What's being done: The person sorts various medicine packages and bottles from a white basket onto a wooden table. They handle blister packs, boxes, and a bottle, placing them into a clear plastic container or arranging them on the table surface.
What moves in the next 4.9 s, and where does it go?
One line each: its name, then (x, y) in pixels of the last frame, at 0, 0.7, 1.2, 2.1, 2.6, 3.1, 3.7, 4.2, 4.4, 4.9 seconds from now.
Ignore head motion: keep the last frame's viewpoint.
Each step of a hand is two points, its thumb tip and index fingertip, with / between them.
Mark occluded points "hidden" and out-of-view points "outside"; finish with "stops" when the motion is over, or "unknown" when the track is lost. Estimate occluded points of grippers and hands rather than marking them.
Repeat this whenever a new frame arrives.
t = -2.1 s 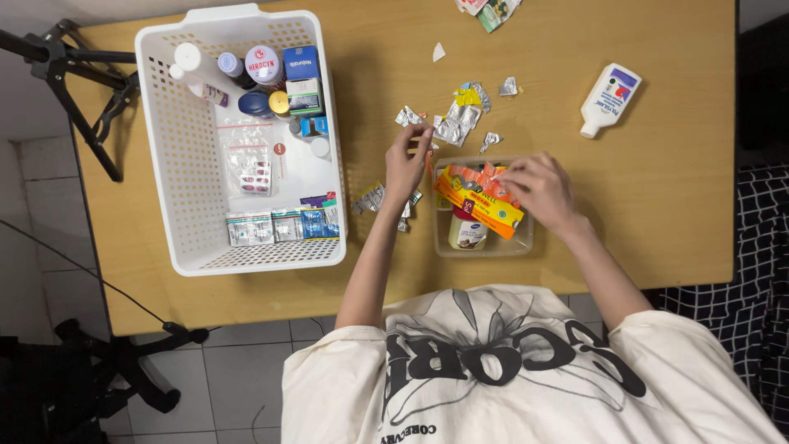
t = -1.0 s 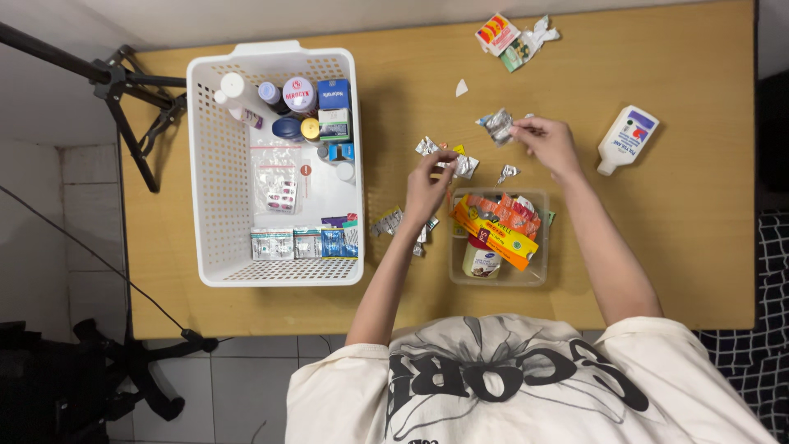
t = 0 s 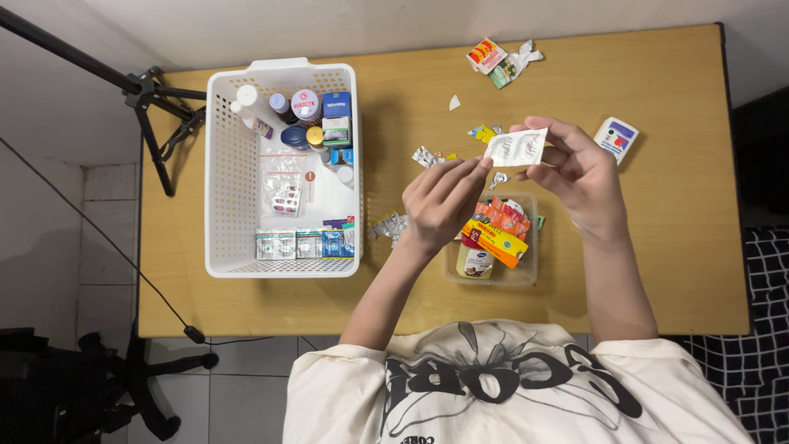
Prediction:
silver and white blister pack: (517, 148) (519, 184) (435, 159) (380, 206) (356, 226) stops
silver foil wrapper: (462, 161) (462, 161) (462, 161) (462, 161) (481, 164) (485, 160) (509, 133) (513, 168) (523, 191) (504, 198)
left hand: (479, 171)/(485, 157) (493, 190)/(488, 183) (392, 183)/(393, 172) (341, 183)/(338, 175) (363, 173)/(362, 166) (407, 163)/(405, 151) (482, 136)/(484, 127) (451, 160)/(460, 146) (436, 170)/(442, 158) (426, 211)/(429, 187)
right hand: (532, 166)/(532, 122) (548, 161)/(548, 171) (468, 156)/(472, 134) (392, 234)/(391, 233) (492, 163)/(498, 147) (488, 176)/(496, 155) (525, 142)/(533, 117) (538, 167)/(542, 156) (545, 195)/(548, 188) (540, 192)/(534, 185)

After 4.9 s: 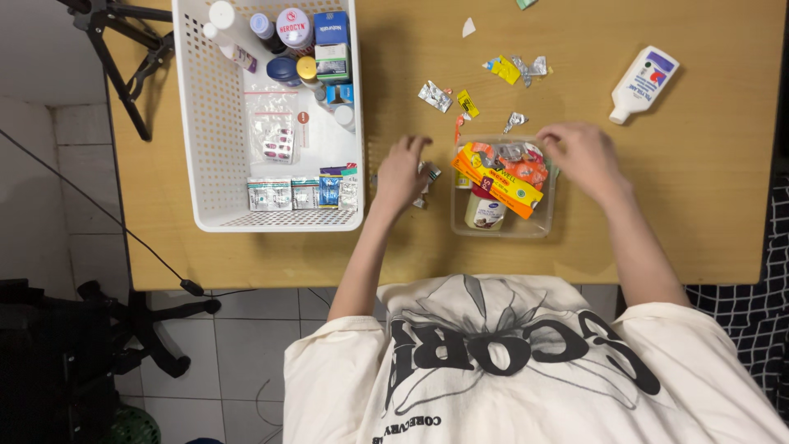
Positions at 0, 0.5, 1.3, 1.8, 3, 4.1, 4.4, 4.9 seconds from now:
crumpled blue and silver wrapper: (422, 187) (426, 148) (479, 113) (517, 208) (533, 208) stops
silver and light blue foil scrap: (533, 69) (533, 69) (533, 69) (533, 69) (533, 69) (531, 148) (529, 193) (529, 193)
small silver foil packet: (435, 95) (435, 95) (435, 95) (435, 95) (435, 95) (435, 95) (435, 95) (449, 86)
left hand: (425, 166)/(427, 139) (413, 172)/(413, 145) (458, 120)/(463, 115) (438, 138)/(440, 122) (428, 141)/(428, 126) (443, 123)/(444, 110) (441, 122)/(442, 107) (437, 108)/(434, 87)
right hand: (549, 142)/(544, 135) (528, 121)/(526, 113) (501, 122)/(499, 102) (546, 189)/(539, 181) (558, 90)/(562, 76) (541, 149)/(533, 136) (536, 137)/(533, 127) (506, 88)/(519, 79)

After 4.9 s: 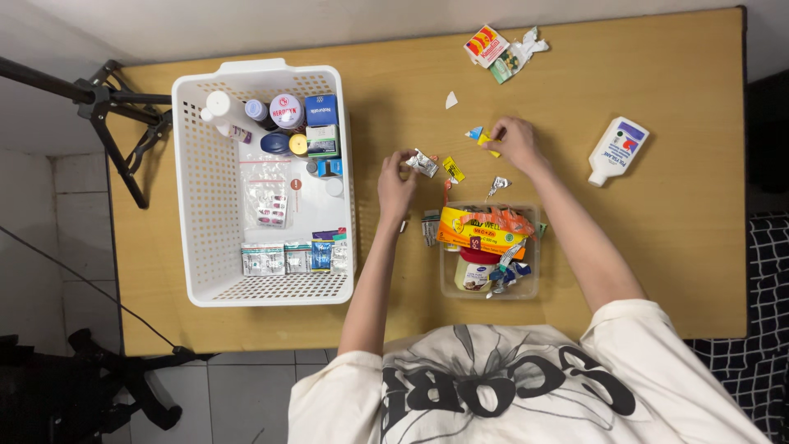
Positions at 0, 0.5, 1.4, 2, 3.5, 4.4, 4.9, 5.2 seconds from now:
yellow wrapper piece: (489, 144) (517, 245) (511, 252) (511, 252) (511, 252) (511, 252) hidden hidden
small yellow wrapper strip: (452, 169) (452, 169) (453, 167) (484, 158) hidden hidden hidden hidden
tiny blue scrap: (475, 133) (475, 133) (475, 133) (475, 133) hidden (513, 181) (514, 182) (518, 231)
white triangular scrap: (451, 100) (451, 100) (451, 100) (451, 100) (461, 101) (508, 183) (510, 182) (515, 236)
orange wrapper scrap: (446, 190) (446, 190) (446, 190) (446, 190) (450, 175) (450, 156) (465, 217) hidden
small twisted silver foil scrap: (498, 185) (498, 185) (498, 185) (498, 185) (498, 185) (505, 187) (511, 186) (518, 238)
left hand: (417, 171)/(413, 153) (424, 169)/(422, 147) (412, 166)/(408, 168) (447, 253)/(458, 244) (448, 175)/(445, 174) (452, 158)/(445, 156) (460, 224)/(458, 217) (454, 249)/(467, 235)
right hand: (485, 147)/(496, 139) (519, 242)/(511, 232) (463, 163)/(466, 150) (494, 160)/(491, 152) (465, 109)/(471, 104) (514, 192)/(504, 178) (512, 187)/(514, 178) (521, 234)/(522, 224)

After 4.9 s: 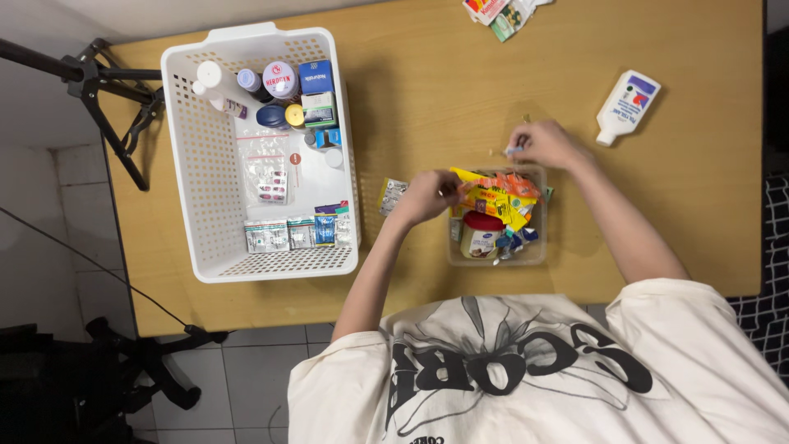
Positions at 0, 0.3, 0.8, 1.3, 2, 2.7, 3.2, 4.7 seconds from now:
tiny blue scrap: (513, 150) (518, 199) hidden hidden hidden hidden hidden hidden
white triangular scrap: (509, 150) (516, 203) hidden hidden hidden hidden hidden hidden
small twisted silver foil scrap: (510, 153) (518, 203) hidden hidden hidden hidden hidden hidden
tiny tan sliver: (526, 118) (526, 118) (525, 122) (526, 128) (480, 195) hidden hidden hidden
silver strip with teal edge: (429, 198) (429, 198) (429, 198) (429, 198) (433, 192) (473, 125) (498, 140) (454, 205)
silver strip with yellow edge: (393, 197) (393, 197) (393, 197) (393, 197) (393, 197) (393, 197) (393, 197) (400, 175)
left hand: (459, 196)/(457, 190) (453, 223)/(466, 208) (452, 192)/(456, 174) (407, 178)/(410, 166) (436, 191)/(433, 163) (457, 129)/(451, 132) (452, 130)/(450, 134) (398, 186)/(381, 169)
right hand: (511, 157)/(512, 147) (521, 203)/(522, 194) (531, 125)/(541, 117) (527, 131)/(525, 124) (487, 199)/(482, 185) (502, 135)/(507, 102) (524, 130)/(515, 126) (503, 161)/(502, 159)

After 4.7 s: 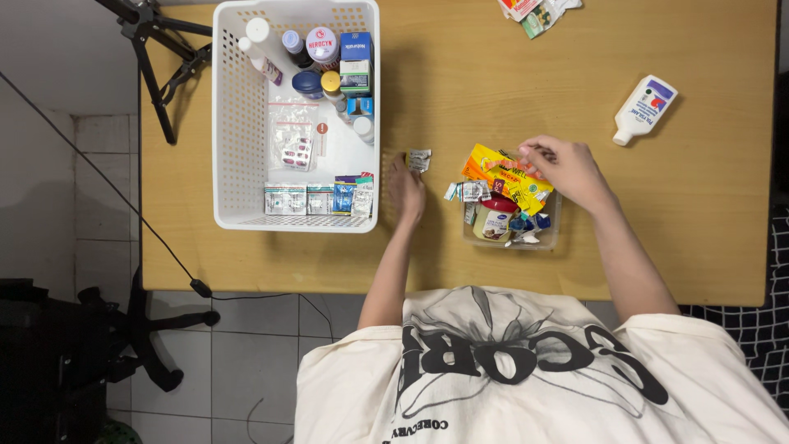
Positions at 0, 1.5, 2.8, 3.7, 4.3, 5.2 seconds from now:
clear plastic container: (510, 205) (510, 205) (510, 205) (512, 203) (480, 182) (490, 149)
silver strip with teal edge: (470, 191) (472, 194) (487, 181) stops
silver strip with yellow edge: (418, 162) (468, 132) (541, 98) (508, 185) (480, 136) (480, 136)
small green packet: (564, 191) (564, 191) (564, 191) (558, 185) (555, 183) (556, 99)
left hand: (415, 172)/(400, 154) (460, 142)/(450, 132) (505, 98)/(514, 92) (472, 176)/(464, 150) (430, 161)/(432, 133) (439, 133)/(433, 113)
right hand: (524, 151)/(522, 150) (460, 231)/(469, 211) (573, 96)/(558, 93) (528, 173)/(524, 166) (557, 190)/(565, 176) (566, 108)/(566, 95)

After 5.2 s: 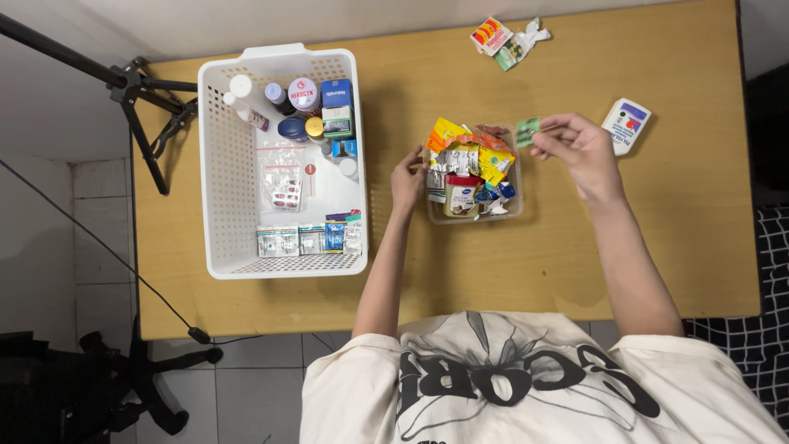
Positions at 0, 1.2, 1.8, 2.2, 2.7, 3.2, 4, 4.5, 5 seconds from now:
green and white torn wrapper: (520, 46) (529, 54) (558, 136) (559, 168) (519, 160) (511, 160) (513, 162) (488, 200) (492, 202)
red, orange and white packet: (491, 36) (499, 40) (530, 124) (531, 132) (531, 132) (531, 132) (531, 132) (531, 132) (529, 138)
left hand: (425, 163)/(418, 144) (444, 112)/(440, 93) (440, 133)/(440, 117) (442, 150)/(439, 134) (481, 168)/(480, 161) (473, 160)/(471, 158) (460, 165)/(455, 150) (432, 165)/(423, 150) (437, 169)/(431, 153)
right hand: (539, 139)/(538, 126) (505, 77)/(512, 49) (535, 158)/(543, 129) (575, 164)/(587, 134) (547, 174)/(549, 150) (542, 174)/(551, 183) (550, 137)/(557, 101) (511, 200)/(515, 191) (547, 148)/(549, 137)

